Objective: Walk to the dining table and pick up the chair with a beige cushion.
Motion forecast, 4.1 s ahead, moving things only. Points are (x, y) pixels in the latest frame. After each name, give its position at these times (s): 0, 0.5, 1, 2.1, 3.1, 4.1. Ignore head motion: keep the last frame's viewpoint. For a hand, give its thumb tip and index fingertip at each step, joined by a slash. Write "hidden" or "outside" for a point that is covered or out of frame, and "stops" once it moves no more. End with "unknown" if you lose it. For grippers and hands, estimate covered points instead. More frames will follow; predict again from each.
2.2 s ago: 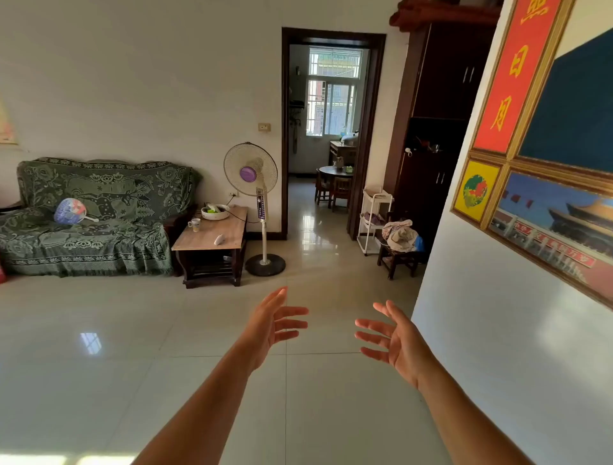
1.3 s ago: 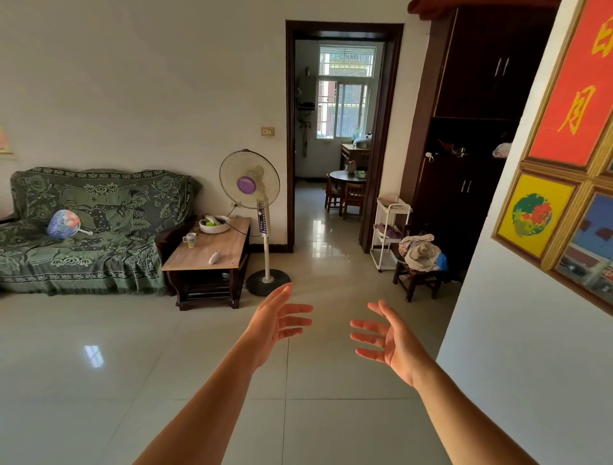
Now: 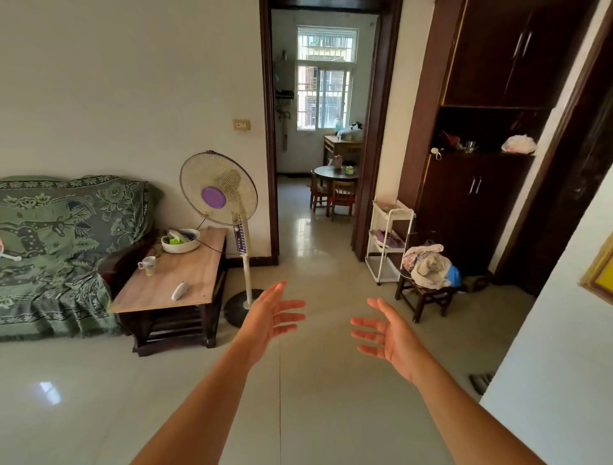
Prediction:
left hand: (284, 284)/(287, 280) (294, 234)/(297, 234) (314, 195)/(318, 195) (307, 167)/(310, 168) (311, 152)/(316, 156) (303, 144)/(305, 147)
right hand: (375, 300)/(364, 300) (355, 244)/(348, 246) (365, 201)/(359, 205) (340, 169)/(337, 172) (336, 154)/(333, 157) (319, 147)/(317, 150)

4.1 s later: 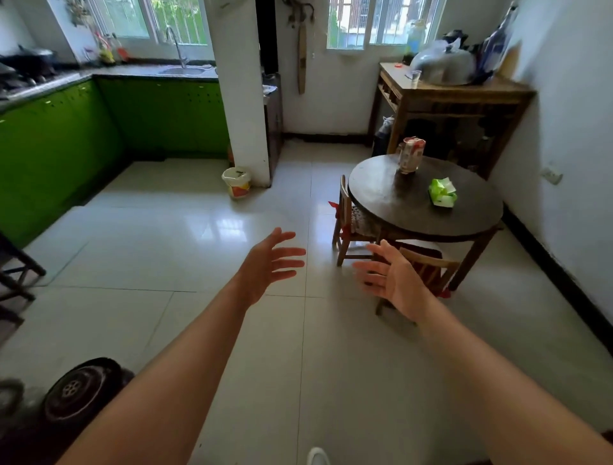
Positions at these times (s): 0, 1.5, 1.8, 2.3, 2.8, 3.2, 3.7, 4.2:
small wooden chair with beige cushion: (353, 223) (353, 223) (353, 223) (353, 223) (347, 219) (344, 219) (321, 207) (286, 202)
left hand: (282, 229)/(299, 235) (293, 119)/(299, 127) (305, 120)/(310, 127) (334, 163)/(335, 166) (345, 185)/(340, 186) (340, 187)/(338, 187) (315, 170)/(314, 169) (278, 164)/(277, 161)
right hand: (380, 242)/(361, 246) (329, 136)/(323, 141) (334, 134)/(331, 138) (340, 178)/(347, 178) (336, 194)/(346, 187) (333, 197)/(341, 186) (306, 182)/(315, 170) (270, 178)/(276, 163)

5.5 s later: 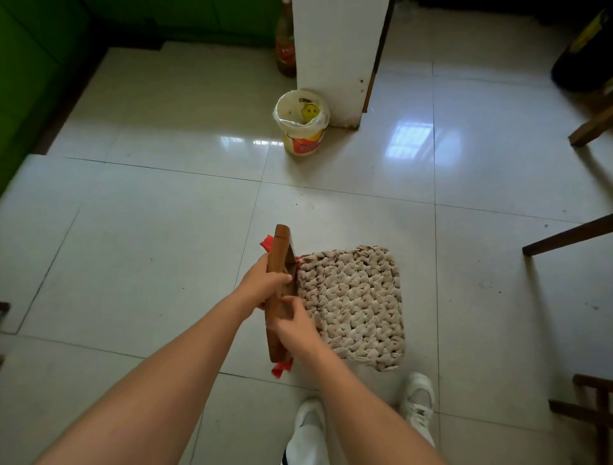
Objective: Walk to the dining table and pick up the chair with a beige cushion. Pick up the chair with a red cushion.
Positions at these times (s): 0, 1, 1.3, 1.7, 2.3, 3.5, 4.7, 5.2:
small wooden chair with red cushion: (592, 412) (592, 412) (592, 412) (592, 412) (592, 412) outside outside outside
left hand: (291, 274)/(283, 256) (366, 263)/(351, 235) outside unknown
right hand: (266, 316)/(276, 298) (401, 308)/(400, 296) outside unknown

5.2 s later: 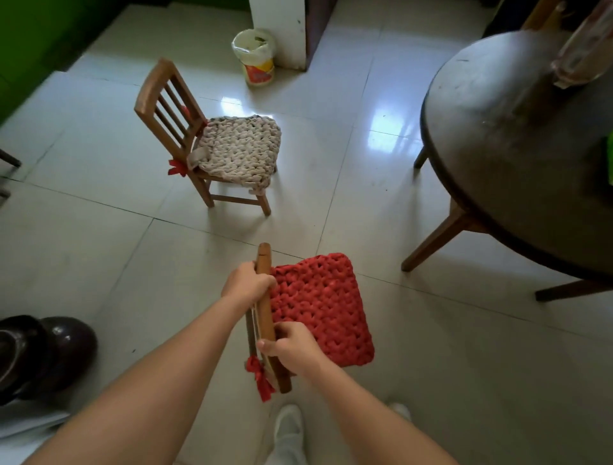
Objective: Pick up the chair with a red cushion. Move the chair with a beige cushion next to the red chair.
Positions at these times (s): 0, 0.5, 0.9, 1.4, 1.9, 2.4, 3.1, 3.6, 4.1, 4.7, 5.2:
small wooden chair with red cushion: (305, 312) (250, 324) (238, 327) (231, 319) stops
left hand: (278, 283)/(273, 276) (183, 287)/(180, 282) (150, 290)/(140, 284) (121, 279)/(105, 270) (125, 190)/(121, 188) (201, 36)/(188, 42) outside outside outside (132, 0)/(135, 18) (137, 17)/(139, 32)
right hand: (260, 343)/(264, 341) (140, 343)/(155, 338) (113, 337)/(122, 333) (118, 311)/(135, 317) (185, 175)/(175, 198) (290, 12)/(277, 47) outside outside outside outside outside

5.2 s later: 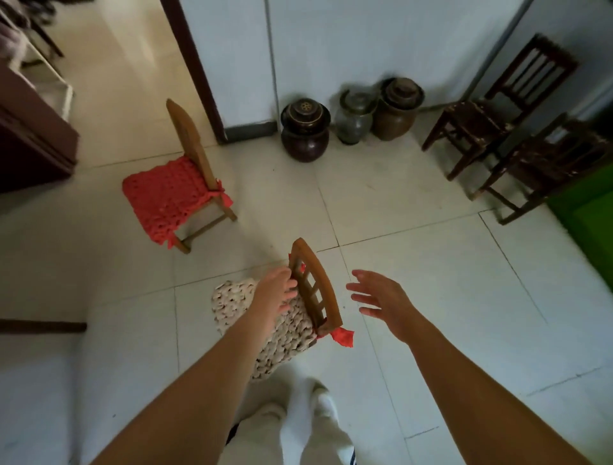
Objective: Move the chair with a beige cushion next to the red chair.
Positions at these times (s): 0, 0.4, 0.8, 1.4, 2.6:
small wooden chair with beige cushion: (284, 322) (276, 311) (278, 318) (257, 305) (219, 254)
left hand: (288, 272)/(295, 271) (323, 265)/(305, 258) (332, 270)/(300, 261) (285, 258)/(264, 240) (229, 173)/(210, 175)
right hand: (357, 275)/(351, 273) (327, 294)/(336, 270) (318, 300)/(320, 279) (284, 291)/(277, 259) (221, 195)/(226, 183)

